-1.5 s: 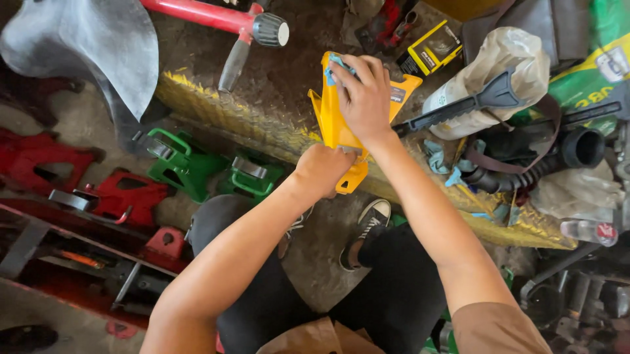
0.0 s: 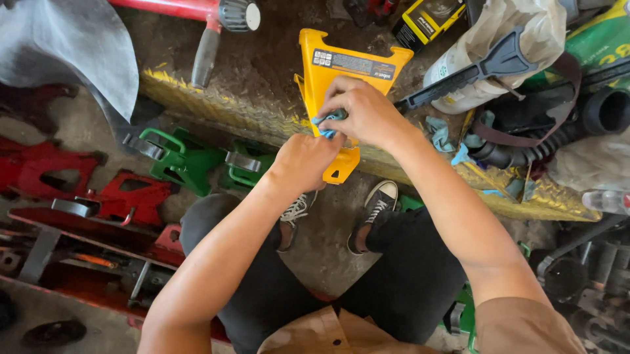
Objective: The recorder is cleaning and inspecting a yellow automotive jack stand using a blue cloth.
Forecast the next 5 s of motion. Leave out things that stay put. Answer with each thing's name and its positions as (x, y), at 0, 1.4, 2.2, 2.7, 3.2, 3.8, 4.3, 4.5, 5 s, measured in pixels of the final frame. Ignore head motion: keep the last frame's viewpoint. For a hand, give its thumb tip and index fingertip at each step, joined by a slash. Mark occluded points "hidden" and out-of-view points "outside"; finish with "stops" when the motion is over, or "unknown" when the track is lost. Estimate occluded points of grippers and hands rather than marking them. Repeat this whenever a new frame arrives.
blue cloth: (328, 122) (342, 128) (318, 107) (305, 82) (305, 59) (323, 84) (328, 76) (340, 71) (342, 71)
right hand: (325, 130)/(322, 118) (341, 129)/(348, 119) (317, 105)/(321, 96) (306, 86)/(309, 77) (303, 60)/(310, 50) (327, 81)/(332, 74) (329, 77)/(335, 72) (336, 77)/(341, 70) (337, 76)/(345, 69)

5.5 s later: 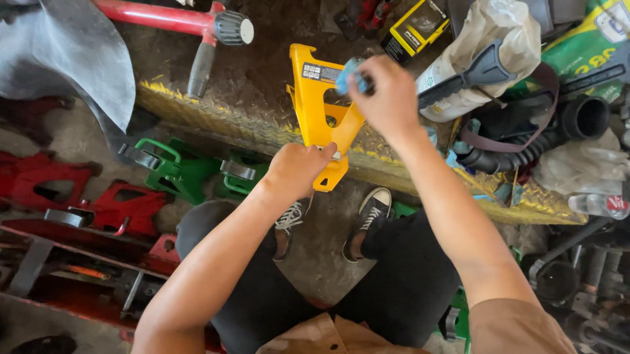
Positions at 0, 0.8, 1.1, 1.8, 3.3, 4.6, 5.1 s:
blue cloth: (350, 77) (358, 80) (351, 110) (358, 103) (380, 91) (374, 104) (373, 90)
right hand: (343, 82)/(354, 78) (363, 80)/(369, 74) (366, 102)/(368, 96) (364, 104)/(369, 95) (388, 90)/(390, 82) (381, 90)/(380, 86) (373, 95)/(379, 84)

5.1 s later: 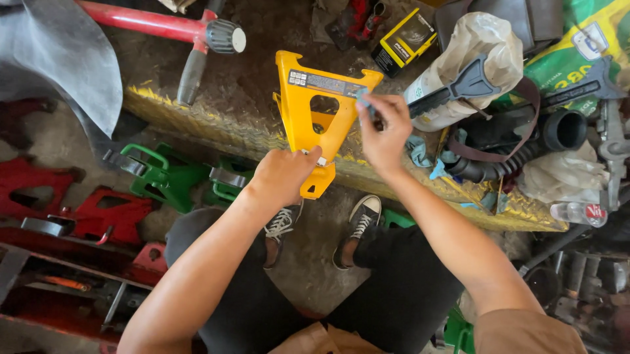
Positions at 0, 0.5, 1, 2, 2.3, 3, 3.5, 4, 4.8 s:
blue cloth: (363, 99) (365, 111) (357, 115) (360, 111) (352, 122) (362, 123) (348, 150) (366, 120) (331, 124)
right hand: (364, 104)/(369, 93) (365, 104)/(373, 102) (354, 106)/(362, 102) (360, 102)/(369, 104) (357, 108)/(365, 115) (360, 109)/(366, 117) (361, 122)/(358, 117) (370, 131)/(372, 123) (335, 134)/(341, 128)

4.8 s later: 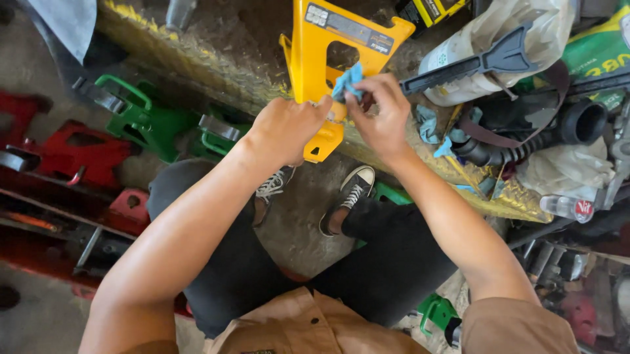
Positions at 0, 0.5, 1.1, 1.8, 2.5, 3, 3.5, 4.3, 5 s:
yellow jack stand: (335, 67) (331, 65) (323, 71) (343, 52) (350, 41) (357, 35) (356, 15) (345, 10) outside
blue cloth: (348, 83) (336, 105) (301, 32) (397, 66) (405, 57) (412, 50) (371, 100) (372, 87) (373, 75)
left hand: (294, 149)/(316, 107) (295, 148)/(319, 104) (296, 148)/(322, 110) (312, 139)/(325, 85) (316, 134)/(334, 72) (325, 112)/(337, 40) (331, 45)/(316, 4) (331, 40)/(300, 35) (328, 59)/(342, 24)
right hand: (350, 95)/(359, 88) (343, 120)/(340, 102) (304, 49)/(308, 42) (389, 68)/(390, 57) (353, 68)/(348, 55) (390, 31)/(388, 22) (373, 81)/(366, 83) (359, 89)/(358, 86) (388, 8)/(365, 7)

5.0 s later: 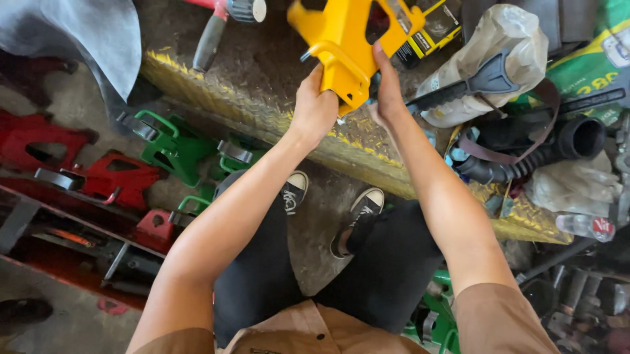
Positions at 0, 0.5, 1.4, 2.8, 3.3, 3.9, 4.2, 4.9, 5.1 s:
yellow jack stand: (352, 41) (355, 41) (346, 63) (361, 69) (362, 78) (363, 77) (362, 73) (354, 75) (351, 71)
blue cloth: (371, 101) (349, 113) (389, 88) (353, 92) (414, 43) (405, 43) (398, 44) (399, 43) (363, 76)
left hand: (330, 89)/(340, 61) (328, 95)/(344, 58) (323, 122)/(338, 97) (326, 147)/(353, 96) (326, 146)/(355, 95) (328, 149)/(358, 98) (329, 146)/(357, 95) (326, 143)/(353, 97) (326, 147)/(353, 98)
right hand: (378, 46)/(360, 47) (373, 63)/(344, 56) (390, 76)/(383, 71) (365, 114)/(359, 92) (409, 67)/(413, 54) (402, 87)/(399, 54) (391, 98)/(395, 57) (369, 106)/(375, 69) (359, 114)/(368, 74)

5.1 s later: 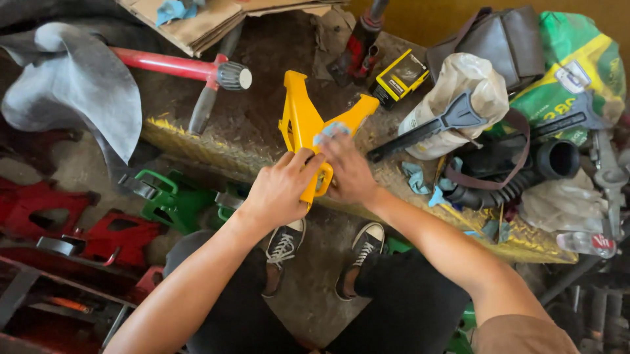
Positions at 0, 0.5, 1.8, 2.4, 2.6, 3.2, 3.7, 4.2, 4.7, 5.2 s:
yellow jack stand: (317, 133) (318, 134) (304, 144) (306, 138) (306, 136) (305, 138) (316, 135) (326, 138) (331, 144) (332, 142)
blue cloth: (332, 133) (354, 103) (280, 83) (290, 87) (303, 110) (297, 95) (333, 144) (329, 155) (374, 113) (366, 120)
left hand: (303, 201)/(321, 156) (302, 206)/(322, 159) (307, 202)/(321, 174) (312, 200)/(326, 172) (310, 201)/(326, 173) (309, 201)/(327, 171) (309, 200)/(326, 175) (303, 200)/(320, 178) (303, 204)/(325, 177) (305, 202)/(328, 171)
right hand: (334, 165)/(335, 132) (335, 158)/(333, 130) (285, 130)/(275, 93) (309, 121)/(291, 95) (320, 139)/(300, 116) (311, 133)/(294, 105) (345, 175)/(335, 151) (336, 184)/(331, 155) (348, 162)/(359, 125) (350, 163)/(349, 129)

